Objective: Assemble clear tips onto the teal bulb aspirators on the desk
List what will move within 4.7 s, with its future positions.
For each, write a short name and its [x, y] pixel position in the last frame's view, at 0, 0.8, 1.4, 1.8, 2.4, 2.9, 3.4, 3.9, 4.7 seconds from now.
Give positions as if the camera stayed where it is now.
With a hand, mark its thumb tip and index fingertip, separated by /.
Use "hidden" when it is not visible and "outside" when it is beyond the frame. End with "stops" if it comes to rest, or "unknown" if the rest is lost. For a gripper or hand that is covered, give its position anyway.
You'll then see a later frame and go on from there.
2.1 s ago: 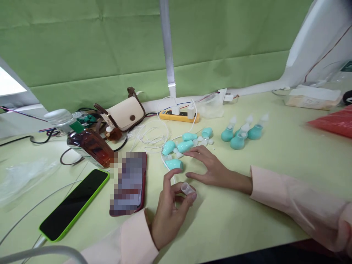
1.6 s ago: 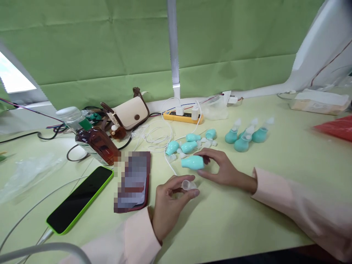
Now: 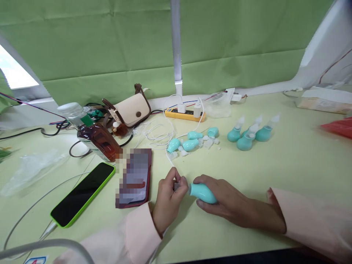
teal aspirator bulb: [203, 193] [208, 200] [201, 189] [188, 187] [187, 188] [182, 189] [184, 192] [186, 200] [186, 200]
clear plastic connector: [185, 188] [186, 194] [183, 177] [191, 178] [191, 179] [192, 179] [197, 185] [199, 191] [201, 190]
translucent white nozzle tip: hidden hidden hidden hidden hidden hidden [205, 179] [207, 188] [211, 186]
left hand: [184, 179]/[180, 187] [190, 185]/[185, 195] [197, 184]/[193, 178] [197, 188]/[199, 177] [195, 186]/[195, 180] [193, 185]/[193, 178] [199, 191]/[199, 186] [202, 198]/[204, 189] [202, 199]/[203, 186]
right hand: [199, 202]/[194, 188] [196, 190]/[208, 205] [204, 180]/[196, 169] [215, 145]/[207, 140] [201, 151]/[194, 142] [187, 154]/[183, 150] [208, 186]/[197, 178] [211, 193]/[200, 192] [208, 192]/[199, 188]

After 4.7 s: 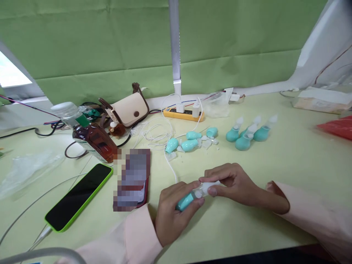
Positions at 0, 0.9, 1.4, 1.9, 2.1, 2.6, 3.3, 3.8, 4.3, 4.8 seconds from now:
teal aspirator bulb: [185, 202] [258, 142] stops
clear plastic connector: [200, 191] [264, 133] stops
translucent white nozzle tip: [210, 187] [269, 127] stops
teal aspirator bulb: [189, 144] [189, 144] [189, 144] [189, 144] [189, 144] [200, 154] [202, 160] stops
clear plastic connector: hidden hidden hidden hidden hidden hidden [217, 150] [217, 150] [209, 155] [200, 183]
left hand: [201, 201]/[202, 188] [194, 200]/[203, 195] [195, 200]/[205, 198] [195, 202]/[204, 200] [195, 202]/[205, 200] [195, 201]/[205, 200] [198, 187]/[201, 186] [196, 188]/[193, 184] [195, 186]/[193, 182] [196, 189]/[195, 185]
right hand: [207, 194]/[199, 190] [268, 122]/[270, 124] [202, 155]/[196, 140] [209, 149]/[203, 145] [207, 153]/[201, 144] [216, 155]/[210, 155] [197, 189]/[195, 189] [214, 152]/[212, 148] [209, 159]/[206, 156] [199, 188]/[195, 179]

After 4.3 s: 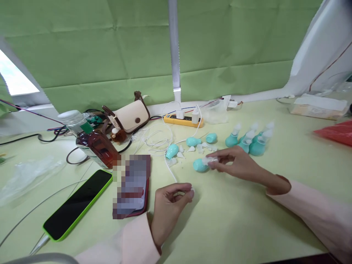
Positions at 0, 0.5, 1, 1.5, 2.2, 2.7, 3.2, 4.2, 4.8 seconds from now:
teal aspirator bulb: [201, 166] [201, 166] [201, 166] [201, 166] [201, 166] [201, 166] [201, 166] [205, 165] [210, 183]
clear plastic connector: [209, 161] [200, 189] [203, 195] [204, 196] [202, 195] [198, 195] [199, 198] [187, 190] [189, 195]
left hand: [195, 192]/[193, 188] [196, 195]/[196, 191] [195, 195]/[196, 195] [198, 198]/[201, 198] [199, 205]/[207, 196] [200, 203]/[197, 184] [201, 205]/[203, 194] [195, 195]/[187, 186] [191, 195]/[185, 208]
right hand: [209, 165]/[206, 162] [199, 195]/[195, 185] [200, 201]/[197, 193] [199, 204]/[200, 199] [200, 203]/[203, 203] [200, 187]/[198, 202] [201, 195]/[199, 208] [209, 171]/[205, 150] [217, 193]/[210, 175]

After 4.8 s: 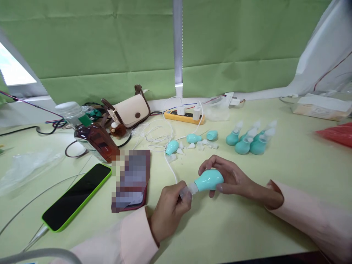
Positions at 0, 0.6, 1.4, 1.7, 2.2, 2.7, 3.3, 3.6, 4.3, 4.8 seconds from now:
teal aspirator bulb: [210, 180] [211, 187] [207, 190] [207, 189] [207, 190] [210, 187] [210, 194] [214, 202] [209, 195] [210, 202]
clear plastic connector: [189, 191] [187, 193] [185, 191] [186, 193] [188, 197] [188, 194] [189, 197] [193, 205] [188, 197] [189, 201]
left hand: [190, 191]/[184, 204] [189, 188]/[181, 205] [187, 185]/[180, 205] [190, 188]/[181, 207] [190, 196]/[182, 208] [191, 192]/[183, 205] [192, 196]/[183, 208] [195, 207]/[186, 215] [193, 190]/[180, 206] [195, 197]/[183, 210]
right hand: [217, 190]/[210, 172] [214, 197]/[207, 185] [205, 203]/[197, 184] [205, 200]/[199, 188] [206, 197]/[195, 189] [207, 198]/[198, 177] [203, 193]/[200, 194] [199, 186]/[206, 201] [201, 208]/[198, 189] [198, 185]/[198, 199]

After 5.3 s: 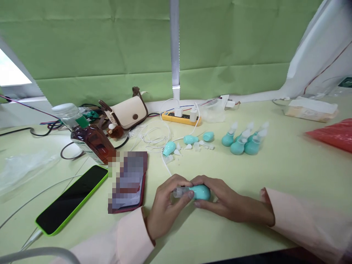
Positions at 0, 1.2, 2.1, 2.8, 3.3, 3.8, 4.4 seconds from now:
teal aspirator bulb: [200, 192] [174, 189] [178, 195] [179, 195] [178, 196] [178, 194] [173, 190]
clear plastic connector: [181, 192] [182, 178] [190, 186] [190, 188] [189, 189] [189, 186] [182, 178]
translucent white nozzle tip: [189, 147] [189, 147] [189, 147] [189, 147] [189, 147] [190, 149] [190, 165]
clear plastic connector: hidden hidden [204, 160] [193, 153] stops
left hand: [193, 192]/[194, 187] [186, 184]/[187, 182] [193, 191]/[192, 190] [192, 192]/[191, 190] [192, 191]/[191, 192] [191, 191]/[191, 188] [185, 182]/[185, 183]
right hand: [197, 204]/[192, 190] [201, 152]/[196, 152] [205, 164]/[203, 159] [200, 150]/[195, 143] [196, 147]/[190, 143] [192, 155]/[189, 153] [191, 162]/[189, 162]

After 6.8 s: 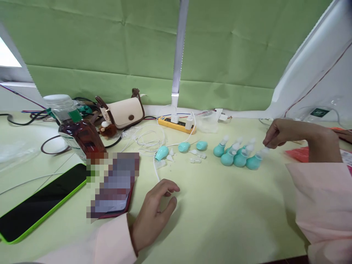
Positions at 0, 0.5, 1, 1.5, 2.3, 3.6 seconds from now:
clear plastic connector: [196, 161] [196, 161] [196, 161] [195, 162] [178, 190] [175, 188]
left hand: [174, 197]/[181, 194] [174, 199]/[180, 196] [174, 200]/[181, 197] [175, 198]/[180, 194] [177, 195]/[180, 180] [173, 194]/[177, 189]
right hand: [263, 141]/[266, 140] [267, 143]/[263, 138] [204, 143]/[202, 137] [190, 163]/[187, 160] [178, 165]/[173, 154] [180, 184]/[175, 177]

